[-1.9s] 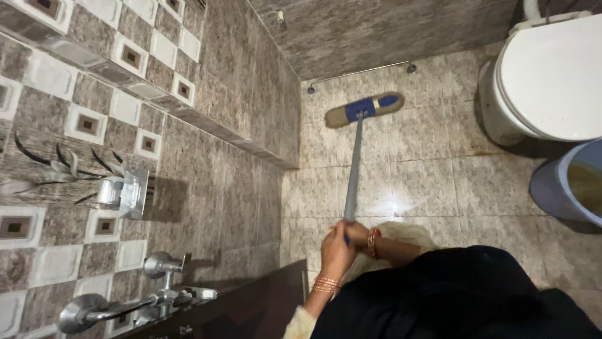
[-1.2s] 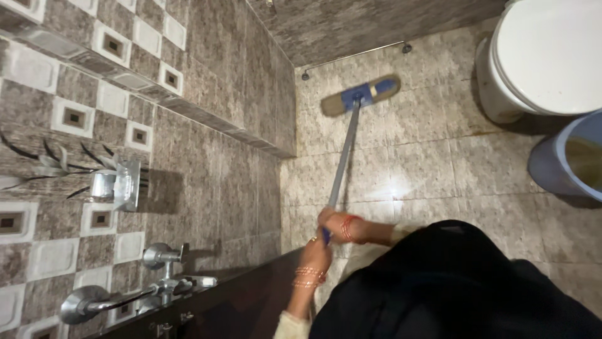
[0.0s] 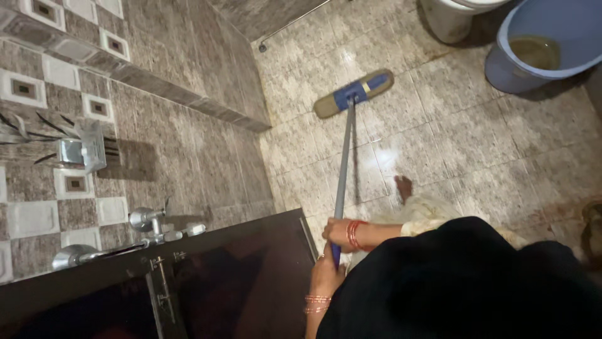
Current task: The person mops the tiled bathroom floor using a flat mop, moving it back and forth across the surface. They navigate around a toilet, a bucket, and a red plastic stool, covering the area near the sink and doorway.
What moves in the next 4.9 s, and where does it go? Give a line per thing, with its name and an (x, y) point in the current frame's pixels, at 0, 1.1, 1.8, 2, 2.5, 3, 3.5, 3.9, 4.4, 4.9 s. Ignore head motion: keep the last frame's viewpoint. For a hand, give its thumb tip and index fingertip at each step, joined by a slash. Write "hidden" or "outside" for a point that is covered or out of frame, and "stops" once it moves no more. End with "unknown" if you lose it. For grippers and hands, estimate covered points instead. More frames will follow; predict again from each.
flat mop with grey pole and blue head: (345, 160) (383, 109) (403, 38) (415, 34) (430, 46) (409, 38) (420, 88) (403, 87) (432, 163) (380, 106)
left hand: (345, 265)/(329, 241) (374, 211)/(359, 188) (408, 126)/(402, 113) (417, 101)/(415, 85) (472, 116)/(485, 97) (441, 105)/(446, 94) (469, 158)/(479, 146) (429, 150)/(438, 143) (484, 238)/(486, 223) (410, 171)/(418, 162)
right hand: (340, 246)/(333, 242) (373, 197)/(367, 192) (395, 107)/(395, 108) (420, 99)/(424, 101) (475, 113)/(475, 115) (441, 105)/(442, 104) (479, 169)/(474, 164) (432, 156)/(433, 152) (489, 245)/(490, 242) (411, 179)/(411, 175)

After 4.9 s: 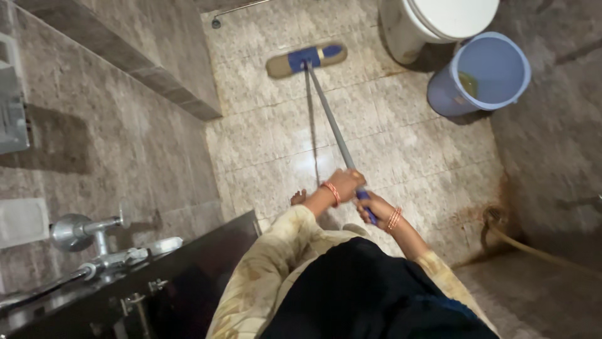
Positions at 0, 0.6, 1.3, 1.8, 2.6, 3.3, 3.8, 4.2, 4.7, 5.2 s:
flat mop with grey pole and blue head: (332, 121) (347, 164) (310, 105) (327, 138) (267, 84) (328, 107) (304, 62) (317, 84) (322, 126) (304, 148)
left hand: (354, 194)/(363, 184) (390, 240)/(393, 222) (359, 178)/(365, 155) (379, 226)/(378, 194) (302, 144)/(300, 127) (387, 155)/(386, 158) (343, 101)/(340, 101) (399, 155)/(392, 126) (391, 196)/(381, 167) (342, 223)/(332, 203)
right hand: (356, 204)/(357, 199) (395, 243)/(394, 239) (356, 165)/(353, 171) (373, 201)/(369, 199) (303, 137)/(302, 137) (392, 156)/(387, 158) (341, 110)/(344, 114) (383, 136)/(374, 131) (364, 171)/(355, 165) (313, 208)/(311, 213)

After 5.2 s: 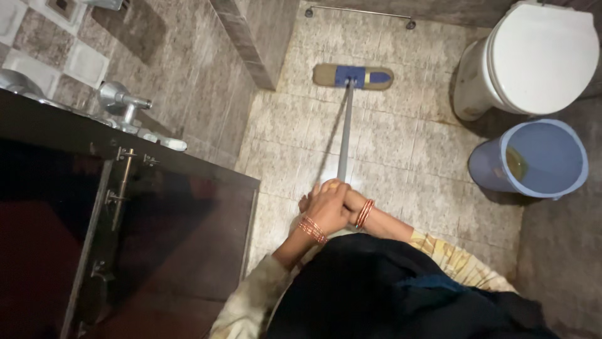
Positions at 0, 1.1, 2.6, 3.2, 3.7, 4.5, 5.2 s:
flat mop with grey pole and blue head: (346, 130) (296, 192) (341, 190) (324, 236) (380, 208) (373, 248) (416, 253)
left hand: (347, 209)/(347, 188) (245, 280)/(245, 260) (281, 281)/(282, 258) (231, 317)/(238, 283) (295, 276)/(302, 250) (264, 300)/(278, 269) (310, 284)/(325, 262)
right hand: (328, 189)/(324, 193) (243, 254)/(237, 259) (287, 256)/(285, 247) (247, 289)/(246, 278) (305, 252)/(305, 245) (277, 275)/(281, 267) (325, 270)/(327, 260)

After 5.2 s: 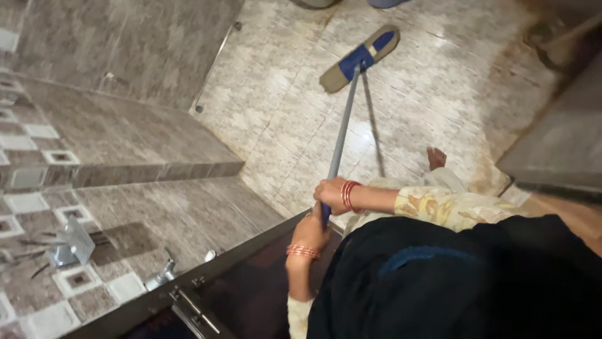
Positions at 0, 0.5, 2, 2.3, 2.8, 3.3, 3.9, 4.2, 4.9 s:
flat mop with grey pole and blue head: (345, 124) (379, 116) (428, 52) (432, 74) (458, 28) (482, 54) (505, 84) (499, 61) (520, 71)
left hand: (329, 226)/(319, 205) (360, 216)/(349, 193) (384, 157)/(380, 133) (376, 169)/(371, 142) (415, 116)/(409, 98) (463, 121)/(487, 102) (493, 159)/(516, 149) (489, 139)/(507, 127) (534, 145)/(554, 133)
right hand: (331, 207)/(324, 202) (358, 198)/(351, 192) (387, 138)/(382, 132) (379, 156)/(374, 149) (415, 104)/(419, 82) (465, 127)/(459, 134) (496, 166)/(493, 162) (488, 143)/(486, 136) (542, 155)/(536, 145)

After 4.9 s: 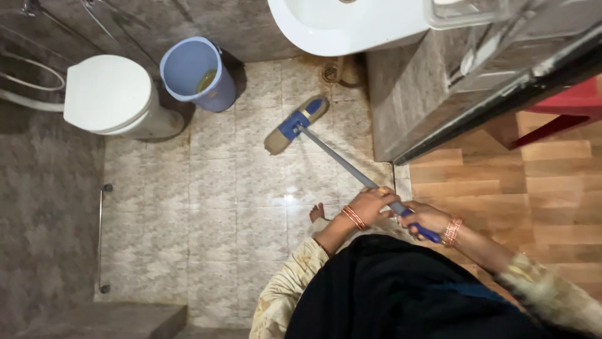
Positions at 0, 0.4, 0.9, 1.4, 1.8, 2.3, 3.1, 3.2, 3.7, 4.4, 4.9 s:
flat mop with grey pole and blue head: (348, 168) (308, 130) (346, 170) (323, 132) (318, 134) (337, 158) (331, 153) (341, 165) (322, 137) (320, 150) (312, 134)
left hand: (392, 215)/(398, 200) (348, 183)/(351, 169) (392, 214)/(400, 197) (361, 180)/(366, 164) (362, 181)/(364, 164) (384, 201)/(388, 184) (382, 195)/(383, 183) (394, 208)/(397, 196) (361, 181)/(363, 164) (362, 201)/(362, 178) (341, 181)/(335, 163)
right hand: (400, 222)/(395, 213) (351, 186)/(348, 181) (402, 222)/(395, 206) (366, 188)/(362, 177) (364, 186)/(362, 180) (391, 207)/(386, 200) (390, 197)/(386, 192) (404, 210)/(394, 204) (363, 182)/(365, 181) (368, 187)/(370, 197) (350, 170)/(350, 177)

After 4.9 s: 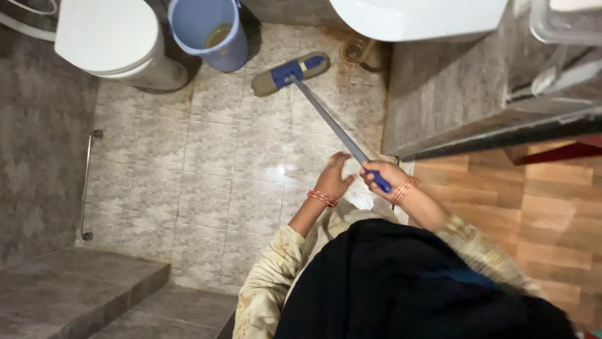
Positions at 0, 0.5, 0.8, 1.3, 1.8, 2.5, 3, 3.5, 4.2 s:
flat mop with grey pole and blue head: (329, 120) (295, 121) (292, 132) (295, 124) (312, 167) (329, 163) (357, 195) (363, 161) (404, 268)
left hand: (357, 177)/(353, 157) (308, 209)/(288, 178) (302, 214)/(279, 182) (309, 207)/(295, 197) (316, 264)/(302, 249) (335, 274)/(320, 251) (352, 307)/(334, 284) (377, 268)/(361, 252) outside
right hand: (365, 164)/(364, 172) (296, 184)/(297, 192) (283, 200)/(284, 208) (310, 193)/(295, 181) (314, 247)/(309, 245) (331, 251)/(326, 247) (348, 282)/(341, 276) (369, 248)/(362, 245) outside

